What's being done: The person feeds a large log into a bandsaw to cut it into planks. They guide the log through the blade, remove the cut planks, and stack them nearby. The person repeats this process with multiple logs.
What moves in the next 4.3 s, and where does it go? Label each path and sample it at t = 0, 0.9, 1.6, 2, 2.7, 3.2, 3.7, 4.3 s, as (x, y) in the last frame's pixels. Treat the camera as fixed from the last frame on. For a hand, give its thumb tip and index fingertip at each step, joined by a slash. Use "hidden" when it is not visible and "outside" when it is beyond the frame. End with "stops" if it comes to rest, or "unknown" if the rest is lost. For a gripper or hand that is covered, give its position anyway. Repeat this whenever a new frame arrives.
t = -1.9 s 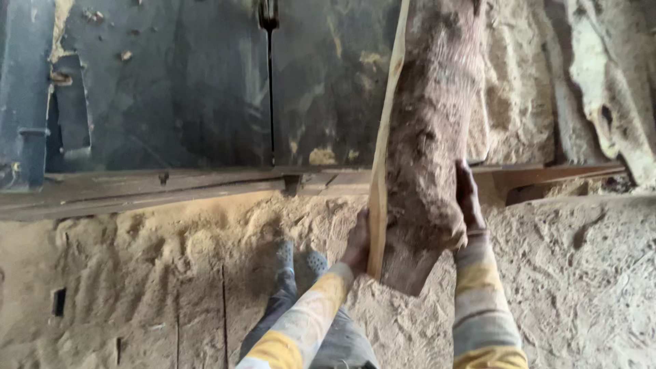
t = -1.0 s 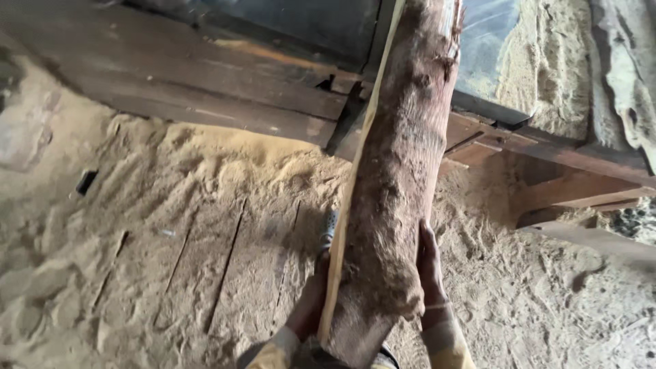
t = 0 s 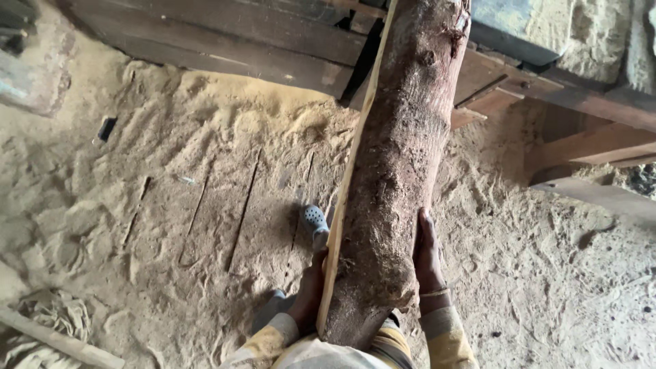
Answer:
large bark-covered log: (395, 159) (403, 125) (406, 114) (431, 72) (427, 28) (448, 51) (438, 27) outside
left hand: (323, 249)/(339, 272) (325, 222)/(343, 224) (338, 214)/(334, 197) (360, 217)/(349, 174) (372, 203)/(350, 156) (389, 217)/(366, 148) (380, 192)/(366, 154) (370, 99)/(361, 78)
right hand: (430, 221)/(422, 209) (432, 179)/(422, 170) (443, 165)/(439, 152) (445, 144)/(443, 134) (427, 165)/(450, 133) (444, 147)/(475, 111) (427, 105)/(451, 72) (436, 8)/outside

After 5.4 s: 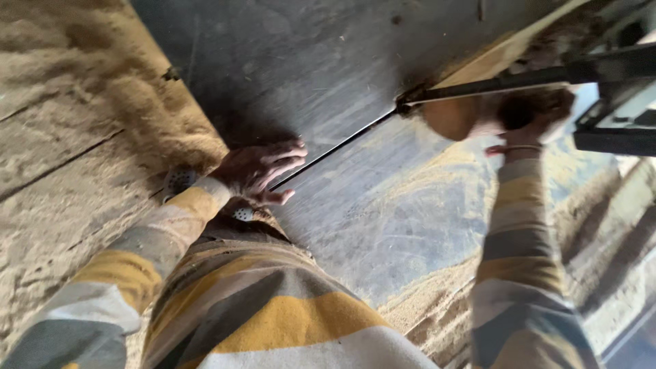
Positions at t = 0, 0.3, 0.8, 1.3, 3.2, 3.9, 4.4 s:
large bark-covered log: (512, 77) (451, 52) stops
left hand: (291, 192)/(302, 156) (256, 164)/(263, 129) outside (181, 15)/outside outside outside outside
right hand: (573, 94)/(550, 72) (470, 126)/(483, 115) (228, 69)/(253, 49) outside outside outside outside

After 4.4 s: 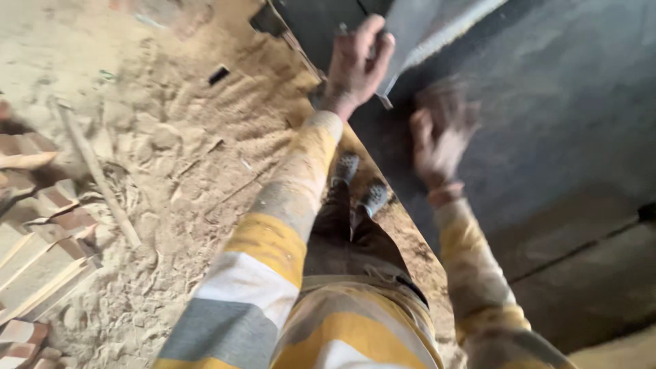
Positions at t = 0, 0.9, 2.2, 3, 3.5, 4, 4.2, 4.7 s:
thin dark rectangular plate: (408, 33) (455, 3) hidden hidden hidden hidden hidden (466, 61)
dark squared wooden beam: hidden hidden outside outside outside outside (212, 47) (362, 219)
left hand: (392, 33)/(386, 24) (408, 53)/(408, 39) (119, 73)/(135, 77) (46, 41)/(101, 55) (33, 58)/(58, 60) (57, 123)/(41, 95) (55, 110)/(51, 76) (209, 206)/(255, 191)
right hand: (429, 109)/(439, 83) outside/(447, 1) (222, 16)/(237, 31) outside outside (169, 17)/(149, 19) (220, 70)/(200, 58) (389, 254)/(382, 221)

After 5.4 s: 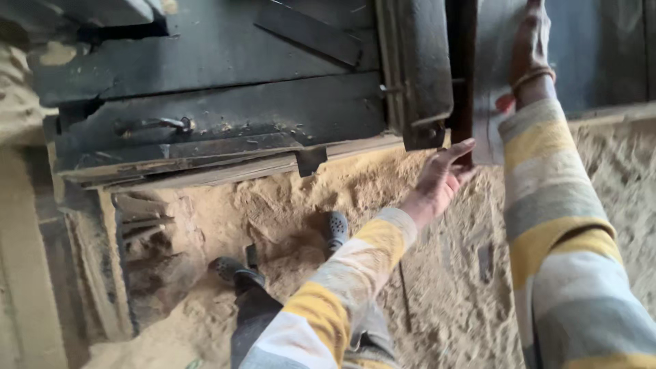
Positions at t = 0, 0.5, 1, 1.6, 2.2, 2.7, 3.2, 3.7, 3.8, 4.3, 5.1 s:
dark squared wooden beam: (497, 67) (425, 11) hidden hidden hidden hidden (562, 62) stops
dark squared wooden beam: (26, 256) (26, 256) (26, 256) (88, 230) (127, 244) (222, 199) (516, 262) outside outside outside hidden
left hand: (468, 145)/(466, 145) (346, 110)/(356, 115) (78, 305)/(89, 298) (93, 363)/(136, 337) (158, 368)/(155, 351) outside/(207, 344) outside/(361, 305) (639, 215)/(557, 182) (642, 161)/(575, 145) (570, 64)/(553, 88) (214, 300)/(219, 294)
right hand: outside/(524, 7) outside (66, 223)/(89, 222) (79, 226)/(108, 227) (144, 208)/(154, 224) (270, 219)/(251, 225) (520, 254)/(486, 241) outside outside outside (238, 240)/(241, 237)

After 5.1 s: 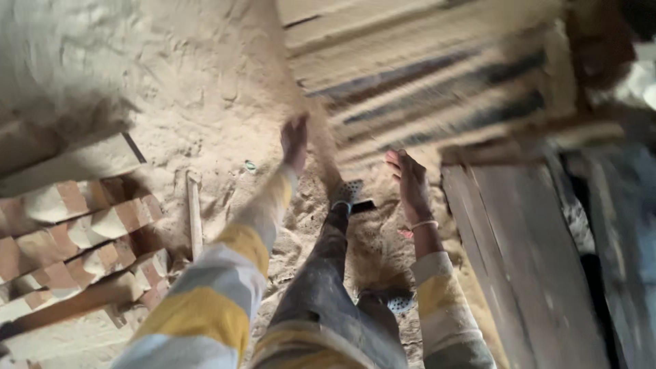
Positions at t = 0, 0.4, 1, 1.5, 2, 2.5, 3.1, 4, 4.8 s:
wide dark wooden plank: (328, 8) (391, 15) (389, 64) (379, 102) (361, 118) (436, 205) outside outside outside
left hand: (309, 117)/(308, 120) (305, 31)/(303, 56) (308, 131)/(314, 130) (285, 210)/(312, 203) (277, 214)/(297, 206) (250, 257)/(270, 248) (303, 312)/(318, 313) outside outside
right hand: (408, 155)/(395, 153) (405, 155)/(390, 161) (397, 137)/(351, 141) (400, 122)/(358, 116) (387, 128)/(349, 121) (419, 220)/(383, 200) outside outside outside

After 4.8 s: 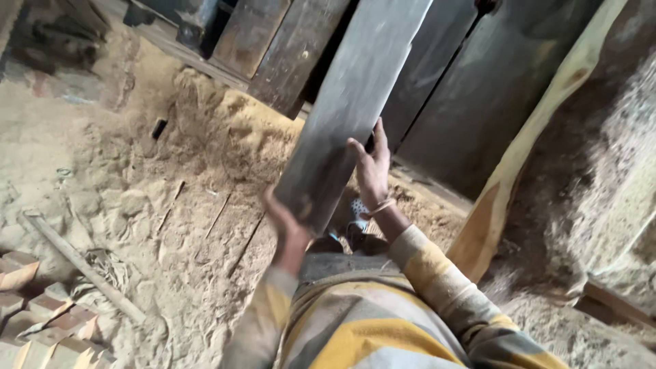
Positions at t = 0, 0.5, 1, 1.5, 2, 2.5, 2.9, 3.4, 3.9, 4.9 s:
large bark-covered log: (569, 164) (569, 164) (569, 164) (569, 164) (569, 164) (569, 164) (569, 164) (629, 212) (643, 201) (611, 195)
wide dark wooden plank: (354, 103) (353, 41) (379, 45) (362, 54) (360, 45) (338, 65) stops
left hand: (265, 191)/(281, 187) (304, 120)/(311, 124) (313, 144)/(296, 143) (320, 162)/(262, 140) (327, 154)/(294, 132) (390, 212)/(390, 204) (558, 271)/(517, 202) (578, 264)/(534, 193) (575, 257)/(532, 193) (573, 253)/(533, 193)
right hand: (351, 140)/(375, 112) (350, 73)/(385, 42) (354, 89)/(391, 58) (350, 68)/(365, 61) (356, 51)/(370, 44) (378, 200)/(376, 190) (597, 294)/(625, 272) (585, 267)/(608, 243) (591, 268)/(613, 244) (574, 260)/(569, 234)

